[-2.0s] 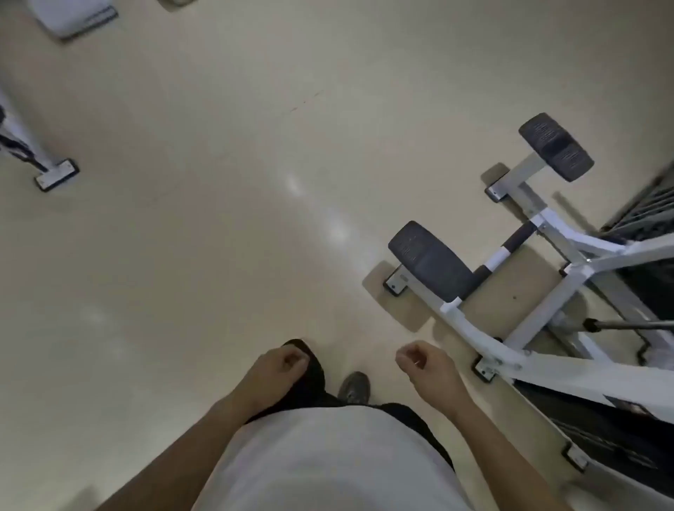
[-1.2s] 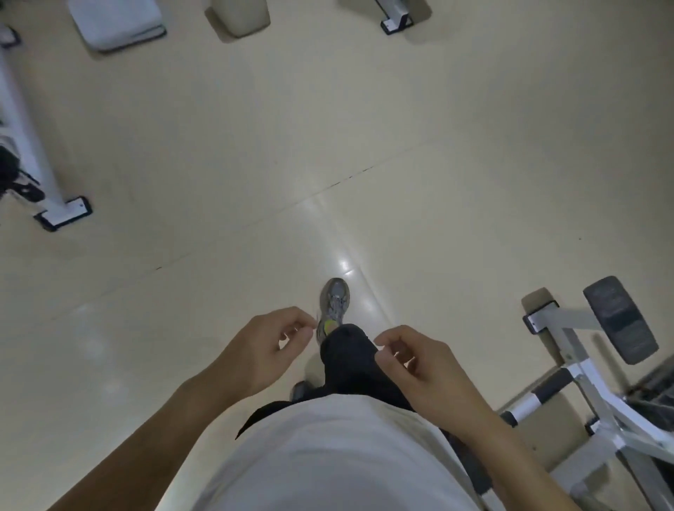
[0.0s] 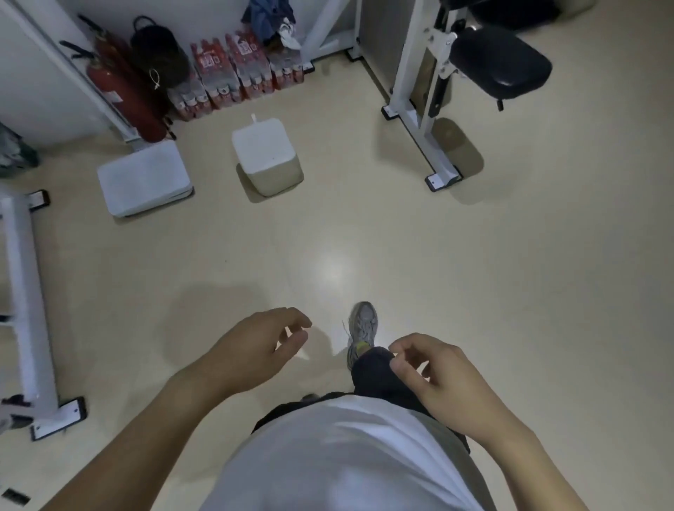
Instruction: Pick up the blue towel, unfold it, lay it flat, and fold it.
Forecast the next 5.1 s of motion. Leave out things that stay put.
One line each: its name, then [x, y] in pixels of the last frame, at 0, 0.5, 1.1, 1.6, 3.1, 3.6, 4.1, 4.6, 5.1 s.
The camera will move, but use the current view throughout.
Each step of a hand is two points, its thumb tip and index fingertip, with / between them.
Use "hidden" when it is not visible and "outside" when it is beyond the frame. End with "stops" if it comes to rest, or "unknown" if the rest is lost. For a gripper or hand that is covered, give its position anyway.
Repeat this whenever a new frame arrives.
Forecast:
blue towel: [268, 15] [268, 15] [268, 15] [268, 15] [264, 13] outside [223, 26] [223, 24] [229, 30]
left hand: [303, 332]/[312, 328] [273, 140]/[282, 140] outside outside [250, 24]/[250, 24] outside outside/[219, 1] [199, 4]/[196, 11] [187, 17]/[185, 27]
right hand: [395, 360]/[391, 360] [337, 105]/[333, 109] outside outside [265, 6]/[268, 4] outside outside outside outside

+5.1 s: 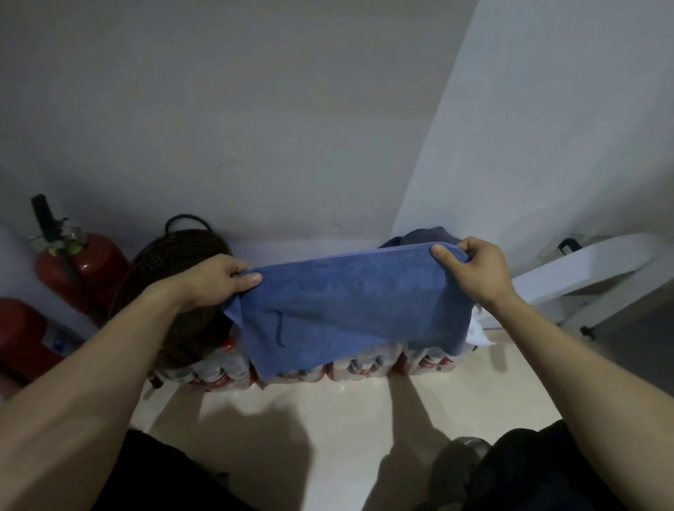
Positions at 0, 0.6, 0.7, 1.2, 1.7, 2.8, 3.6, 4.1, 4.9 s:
blue towel: [353, 306] [340, 297] [344, 292] [318, 311] [332, 301] [322, 311] [317, 310] stops
left hand: [262, 275]/[247, 293] [254, 253]/[260, 252] [267, 245]/[275, 242] [294, 213]/[308, 220] [333, 233]/[324, 231] [273, 275]/[275, 278] [269, 274]/[269, 251] [291, 298]/[286, 280] [267, 361]/[251, 352]
right hand: [435, 244]/[451, 261] [410, 251]/[394, 251] [400, 250]/[379, 255] [342, 311]/[336, 317] [344, 273]/[340, 290] [361, 278]/[366, 274] [371, 270]/[363, 255] [343, 298]/[350, 280] [365, 352]/[372, 365]

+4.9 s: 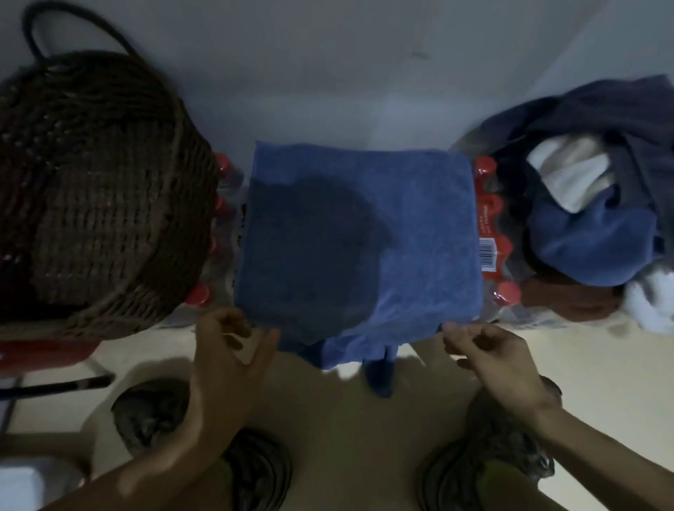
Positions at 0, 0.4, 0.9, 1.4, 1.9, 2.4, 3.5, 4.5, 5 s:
blue towel: [358, 248] [363, 247] [368, 260] [370, 241] [366, 234] [361, 232] [365, 230] [382, 233] [387, 217]
left hand: [272, 331]/[243, 316] [264, 320]/[257, 321] [264, 282]/[238, 275] [312, 254]/[308, 200] [295, 297]/[280, 309] [303, 315]/[292, 344] [348, 285]/[347, 254] [328, 193]/[338, 204] [273, 140]/[282, 171]
right hand: [442, 326]/[450, 344] [434, 338]/[436, 344] [488, 299]/[521, 321] [458, 237]/[471, 210] [353, 303]/[348, 285] [358, 283]/[358, 273] [341, 344]/[369, 284] [504, 290]/[499, 290] [500, 182]/[471, 170]

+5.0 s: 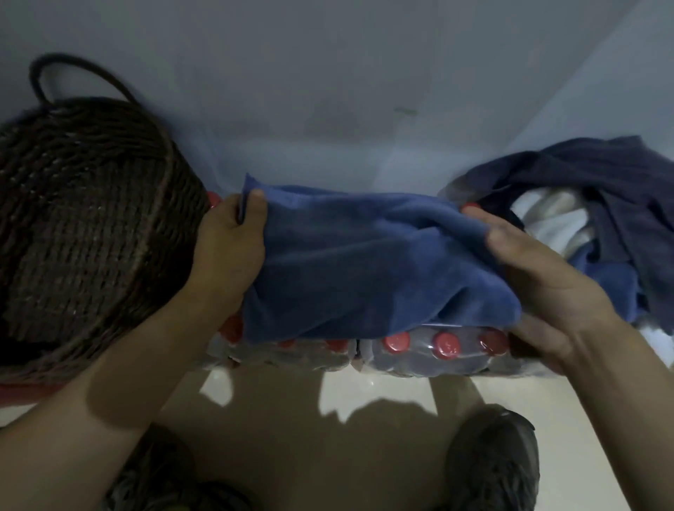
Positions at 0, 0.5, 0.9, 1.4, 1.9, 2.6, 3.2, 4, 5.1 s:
blue towel: [369, 263] [364, 261] [354, 262] [338, 271] [326, 265] [322, 276] [318, 281] [313, 284] [310, 278]
left hand: [258, 186]/[267, 214] [247, 179]/[249, 194] [262, 195]/[249, 191] [290, 333]/[251, 288] [259, 332]/[244, 312] [265, 350]/[257, 341] [251, 393]/[246, 391] [242, 396]/[238, 396] [279, 304]/[265, 315]
right hand: [478, 235]/[451, 220] [480, 214]/[479, 201] [434, 243]/[445, 213] [279, 226]/[275, 213] [259, 180]/[270, 183] [259, 184]/[262, 181] [257, 183]/[259, 181] [254, 191]/[263, 182] [319, 187]/[317, 186]

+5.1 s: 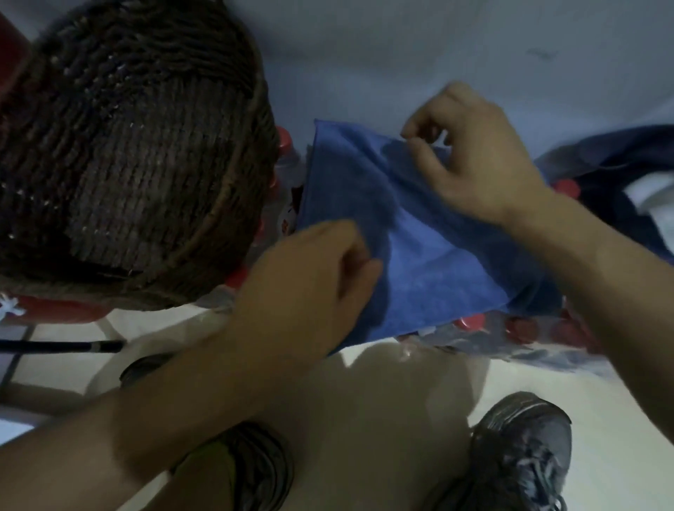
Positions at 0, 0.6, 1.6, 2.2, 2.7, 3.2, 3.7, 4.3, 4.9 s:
blue towel: [416, 237] [427, 252] [445, 259] [447, 259] [446, 264] [455, 268] [448, 263] [442, 256] [444, 251]
left hand: [377, 261]/[356, 271] [503, 192]/[509, 182] [527, 207]/[512, 197] [519, 208]/[524, 188] [514, 206]/[524, 191] [515, 207]/[521, 191] [516, 205]/[532, 183] [406, 147]/[407, 123] [396, 127]/[378, 129]
right hand: [422, 136]/[416, 134] [519, 286]/[537, 283] [557, 345]/[563, 330] [586, 350]/[574, 358] [557, 357]/[574, 371] [576, 383]/[601, 367] [538, 361]/[548, 386] [502, 182]/[494, 170] [498, 182]/[525, 173]

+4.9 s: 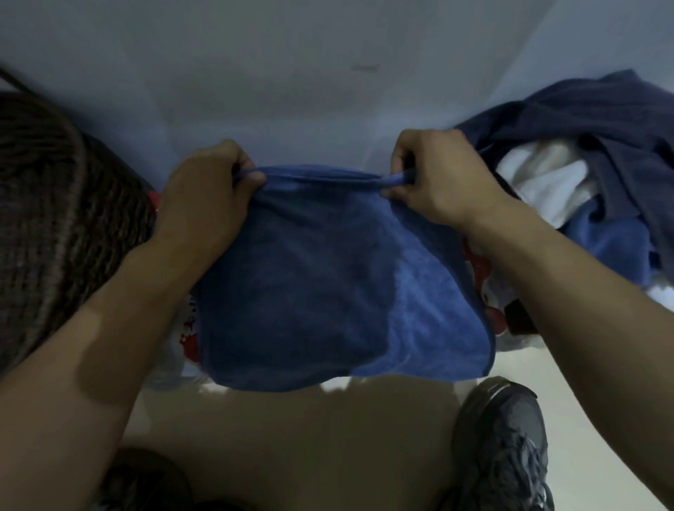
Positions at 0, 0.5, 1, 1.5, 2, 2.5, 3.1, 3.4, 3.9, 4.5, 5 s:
blue towel: [337, 276] [341, 265] [340, 273] [340, 271] [341, 271] [342, 277] [351, 316] [328, 293] [338, 283] [342, 276] [350, 268]
left hand: [259, 164]/[244, 169] [229, 149]/[214, 152] [209, 148]/[206, 173] [200, 143]/[208, 161] [203, 139]/[208, 150] [222, 174]/[227, 177] [219, 228]/[213, 240] [201, 190]/[203, 196] [215, 168]/[211, 181] [214, 358]/[182, 354] [252, 402]/[225, 390]
right hand: [380, 190]/[399, 176] [438, 152]/[436, 156] [416, 167]/[436, 183] [428, 149]/[445, 178] [429, 144]/[435, 163] [430, 194]/[445, 187] [468, 243]/[459, 248] [439, 203]/[433, 212] [440, 160]/[448, 183] [301, 302]/[292, 283] [242, 352]/[242, 324]

